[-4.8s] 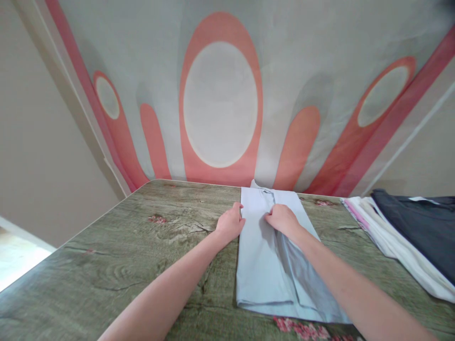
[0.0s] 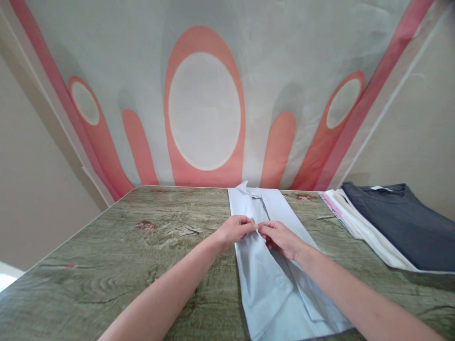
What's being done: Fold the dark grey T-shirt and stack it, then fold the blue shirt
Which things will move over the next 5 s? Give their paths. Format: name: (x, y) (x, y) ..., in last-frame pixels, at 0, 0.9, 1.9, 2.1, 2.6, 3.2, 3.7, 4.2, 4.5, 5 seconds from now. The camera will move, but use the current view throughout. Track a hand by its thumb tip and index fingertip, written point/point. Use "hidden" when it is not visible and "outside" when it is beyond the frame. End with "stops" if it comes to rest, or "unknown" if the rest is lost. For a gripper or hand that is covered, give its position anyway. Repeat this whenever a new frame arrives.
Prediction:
left hand: (259, 227)/(255, 231) (259, 230)/(258, 237) (255, 230)/(255, 231) (255, 234)/(256, 232) (256, 235)/(257, 234) (257, 238)/(258, 233) (272, 256)/(268, 233) (273, 255)/(268, 233) (273, 255)/(269, 234) (276, 263)/(270, 235)
right hand: (256, 231)/(261, 235) (265, 242)/(272, 249) (275, 267)/(267, 262) (279, 276)/(273, 252) (285, 293)/(296, 299) (294, 324)/(297, 311) (289, 261)/(302, 274) (254, 199)/(251, 200) (257, 197)/(255, 199) (264, 222)/(254, 214)

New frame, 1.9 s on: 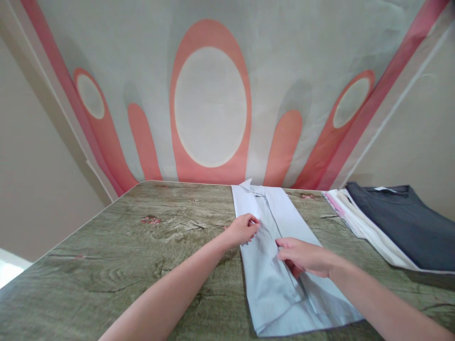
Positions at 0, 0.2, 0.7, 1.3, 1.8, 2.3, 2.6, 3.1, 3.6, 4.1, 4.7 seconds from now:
light blue shirt: (279, 254) (280, 254) (280, 253) (281, 253) (282, 253) (277, 247) (279, 249) (282, 250) (282, 251) (290, 254) (291, 256)
left hand: (259, 226)/(259, 227) (259, 230)/(260, 228) (260, 231)/(261, 230) (262, 234)/(262, 230) (277, 251)/(273, 230) (278, 250)/(272, 229) (278, 251)/(273, 230) (281, 258)/(274, 232) (282, 263)/(282, 240) (298, 288)/(290, 248) (309, 319)/(297, 256)
right hand: (280, 262)/(272, 257) (284, 271)/(278, 247) (290, 287)/(300, 293) (299, 315)/(301, 304) (293, 257)/(306, 269) (258, 196)/(255, 197) (261, 194)/(259, 196) (268, 219)/(258, 211) (299, 278)/(286, 250) (333, 324)/(308, 288) (329, 302)/(312, 298)

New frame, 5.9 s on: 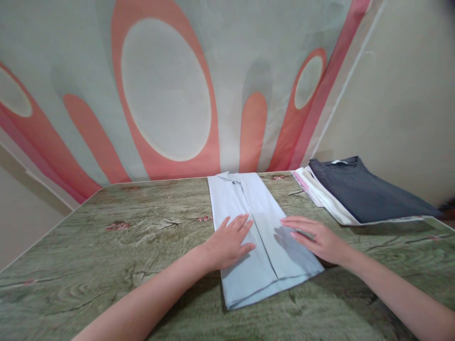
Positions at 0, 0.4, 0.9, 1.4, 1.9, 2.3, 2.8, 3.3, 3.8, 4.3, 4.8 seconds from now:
light blue shirt: (257, 235) (254, 238) (247, 248) (246, 253) (248, 246) stops
left hand: (255, 249)/(255, 225) (245, 259)/(247, 233) (239, 263)/(241, 234) unknown
right hand: (294, 238)/(281, 229) (281, 260)/(271, 241) (276, 295)/(261, 262) (284, 329)/(262, 289) (248, 207)/(243, 197) (243, 213)/(245, 199) (252, 206)/(248, 198) (256, 202)/(254, 197) (256, 203)/(253, 199) (257, 205)/(250, 201) (250, 206)/(251, 207)

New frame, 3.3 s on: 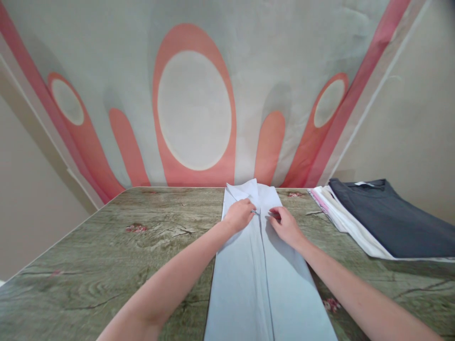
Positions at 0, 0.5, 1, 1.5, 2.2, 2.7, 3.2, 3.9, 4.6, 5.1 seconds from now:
left hand: (255, 214)/(256, 213) (258, 213)/(258, 214) (253, 209)/(254, 209) (255, 211)/(254, 212) (264, 218)/(265, 226) (257, 221)/(259, 228) stops
right hand: (272, 218)/(270, 213) (272, 219)/(269, 214) (273, 221)/(266, 216) (266, 221)/(267, 222) (269, 221)/(266, 220) (274, 224)/(269, 222) (275, 227)/(274, 224) (268, 234)/(272, 235) (291, 295)/(278, 261) (291, 282)/(282, 250)

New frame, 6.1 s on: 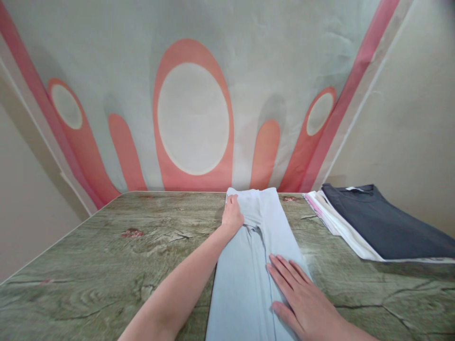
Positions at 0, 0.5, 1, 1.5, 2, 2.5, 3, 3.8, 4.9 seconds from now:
light blue shirt: (262, 265) (262, 265) (260, 262) (259, 254) (260, 256) (259, 257) stops
left hand: (239, 215)/(238, 197) (230, 217)/(235, 204) (228, 211)/(229, 209) (229, 212)/(228, 202) (235, 212)/(230, 201) (250, 217)/(252, 198) (250, 218)/(250, 211) (247, 230)/(253, 211) (238, 239)/(241, 233)
right hand: (277, 307)/(267, 269) (277, 306)/(267, 269) (282, 292)/(268, 264) (261, 211)/(264, 203) (263, 211)/(265, 203) (264, 212)/(266, 204) (269, 210)/(266, 207) (262, 229)/(256, 228) (263, 214)/(259, 212)

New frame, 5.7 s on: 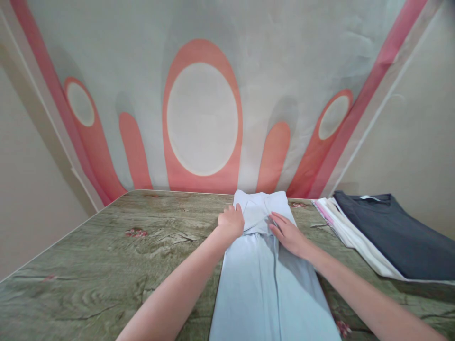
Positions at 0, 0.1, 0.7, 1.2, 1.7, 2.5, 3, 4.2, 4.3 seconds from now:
light blue shirt: (267, 265) (266, 266) (270, 286) (271, 282) (268, 268) (264, 256) (261, 257) (265, 263) (265, 265)
right hand: (271, 227)/(268, 217) (272, 239)/(269, 223) (288, 291)/(276, 258) (281, 218)/(276, 211) (273, 212)/(277, 204) (282, 195)/(283, 191) (284, 194)/(281, 190) (268, 218)/(267, 207) (266, 225)/(264, 213)

